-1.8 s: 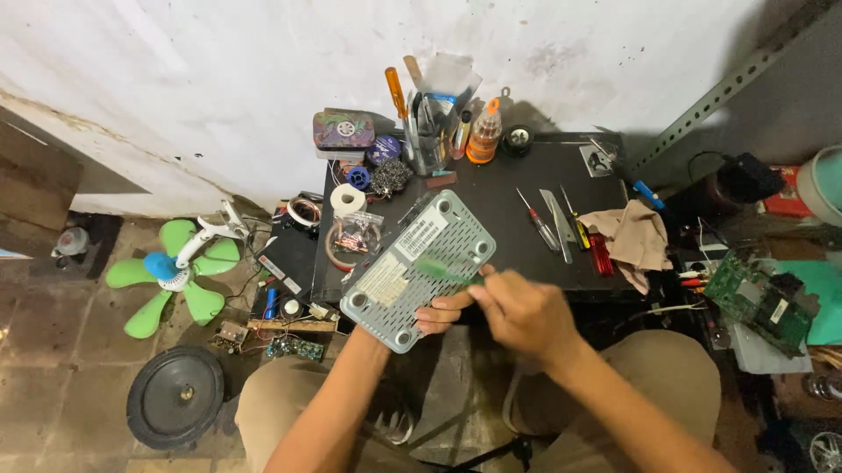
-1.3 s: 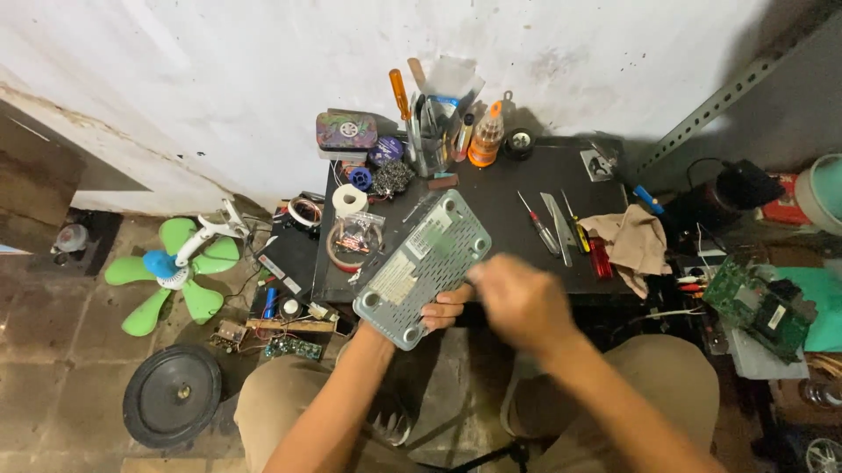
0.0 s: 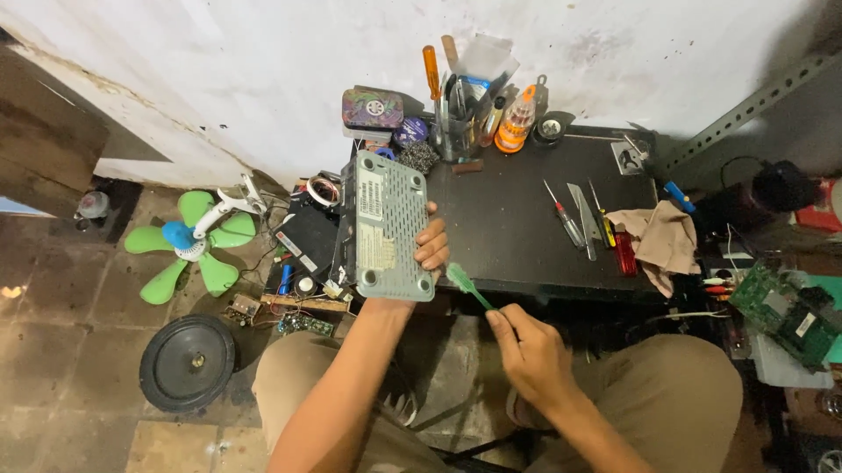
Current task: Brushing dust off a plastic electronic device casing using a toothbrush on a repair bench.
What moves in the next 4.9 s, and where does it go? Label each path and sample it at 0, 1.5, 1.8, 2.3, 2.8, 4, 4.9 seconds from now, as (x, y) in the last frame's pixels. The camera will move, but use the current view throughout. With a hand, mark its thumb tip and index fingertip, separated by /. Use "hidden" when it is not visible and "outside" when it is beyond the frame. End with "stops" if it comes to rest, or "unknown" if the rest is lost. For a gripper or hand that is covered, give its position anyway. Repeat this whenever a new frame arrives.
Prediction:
gray vented electronic device casing: (389, 226) (360, 235) (364, 240) (360, 239) (376, 240) (428, 245) (433, 251)
green toothbrush: (484, 302) (458, 318) (452, 310) (446, 327) (396, 329) (493, 236) (522, 217)
left hand: (395, 206)/(430, 209) (354, 203)/(405, 206) (356, 201)/(411, 209) (354, 203)/(408, 206) (382, 201)/(422, 204) (434, 224)/(495, 243) (429, 226)/(481, 260)
right hand: (494, 319)/(498, 341) (465, 332)/(475, 355) (460, 324)/(472, 346) (458, 345)/(477, 366) (410, 347)/(431, 368) (496, 247)/(524, 271) (529, 229)/(545, 247)

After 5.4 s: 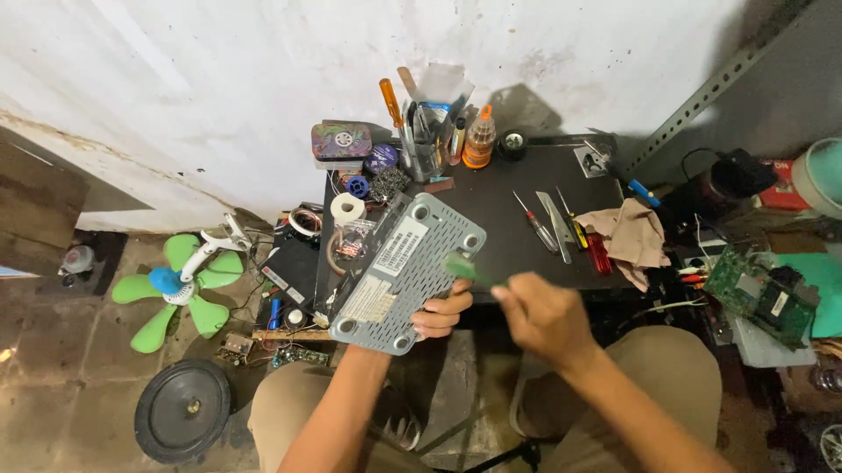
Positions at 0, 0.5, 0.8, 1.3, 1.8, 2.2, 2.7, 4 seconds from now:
gray vented electronic device casing: (407, 273) (405, 271) (398, 270) (394, 267) (417, 279) (458, 247) (469, 233) (444, 223)
green toothbrush: (492, 285) (502, 274) (499, 271) (500, 274) (517, 229) (553, 191) (566, 185) (510, 261)
left hand: (401, 243)/(456, 281) (397, 249)/(448, 286) (397, 252)/(448, 284) (393, 248)/(434, 272) (413, 246)/(457, 266) (419, 248)/(435, 252) (401, 187)/(420, 181) (443, 219)/(424, 195)
right hand: (495, 292)/(512, 303) (504, 286)/(526, 301) (503, 283)/(523, 297) (508, 289)/(537, 307) (493, 265)/(493, 261) (517, 218)/(519, 227) (527, 210)/(533, 218) (514, 262)/(527, 260)

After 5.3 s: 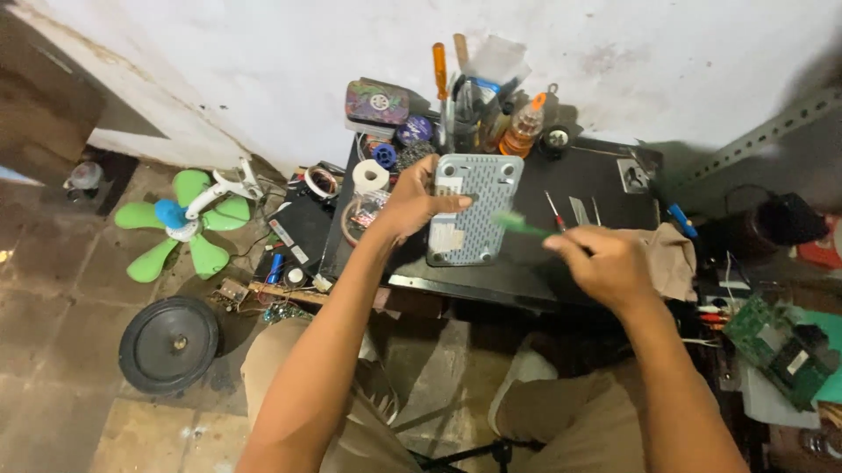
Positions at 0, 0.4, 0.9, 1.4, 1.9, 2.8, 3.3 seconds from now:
green toothbrush: (543, 234) (508, 183) (516, 188) (512, 192) (509, 248) (490, 270) (491, 271)
right hand: (545, 243)/(559, 248) (511, 189)/(533, 196) (519, 193)/(538, 200) (514, 203)/(533, 207) (510, 259)/(530, 264) (494, 275)/(520, 280) (494, 277)/(525, 282)

